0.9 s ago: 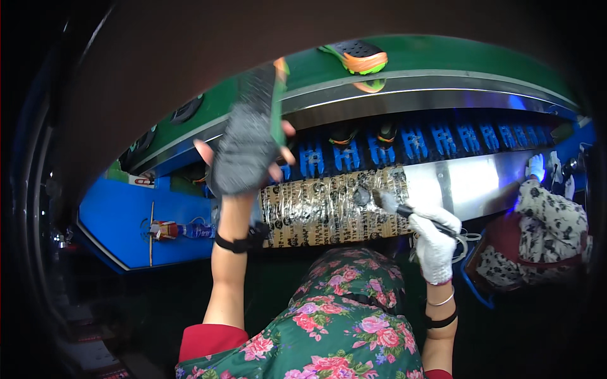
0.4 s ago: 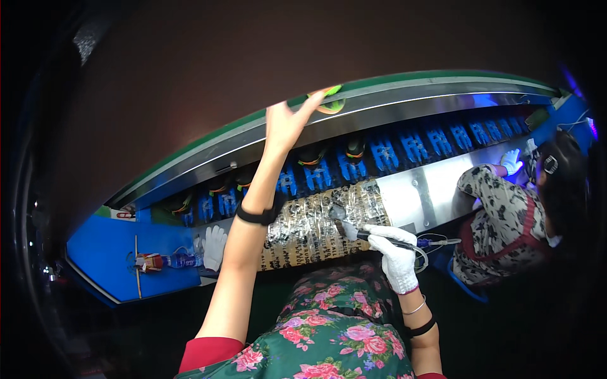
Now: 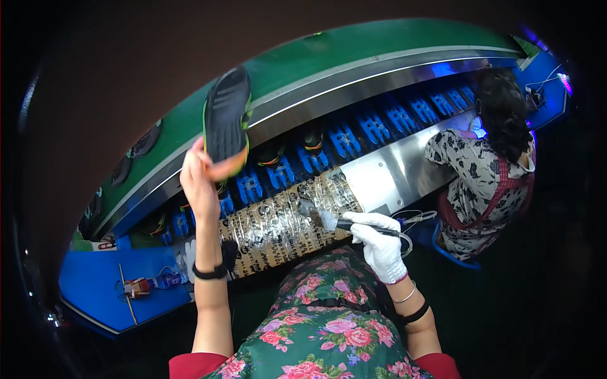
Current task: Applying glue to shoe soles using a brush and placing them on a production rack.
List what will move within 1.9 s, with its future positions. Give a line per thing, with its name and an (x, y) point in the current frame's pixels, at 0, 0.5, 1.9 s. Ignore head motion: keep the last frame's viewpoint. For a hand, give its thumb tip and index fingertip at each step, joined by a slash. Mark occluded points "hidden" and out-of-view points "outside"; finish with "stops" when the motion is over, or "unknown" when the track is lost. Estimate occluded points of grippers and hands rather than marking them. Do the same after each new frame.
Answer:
black shoe sole with orange and green trim: (228, 121) (289, 200) (299, 196)
glue brush with black handle: (345, 225) (319, 207) (290, 197)
left hand: (202, 156)/(207, 156) (293, 219)/(303, 213) (260, 213)/(314, 202)
right hand: (356, 231)/(353, 219) (332, 218)/(329, 206) (304, 240)/(294, 219)

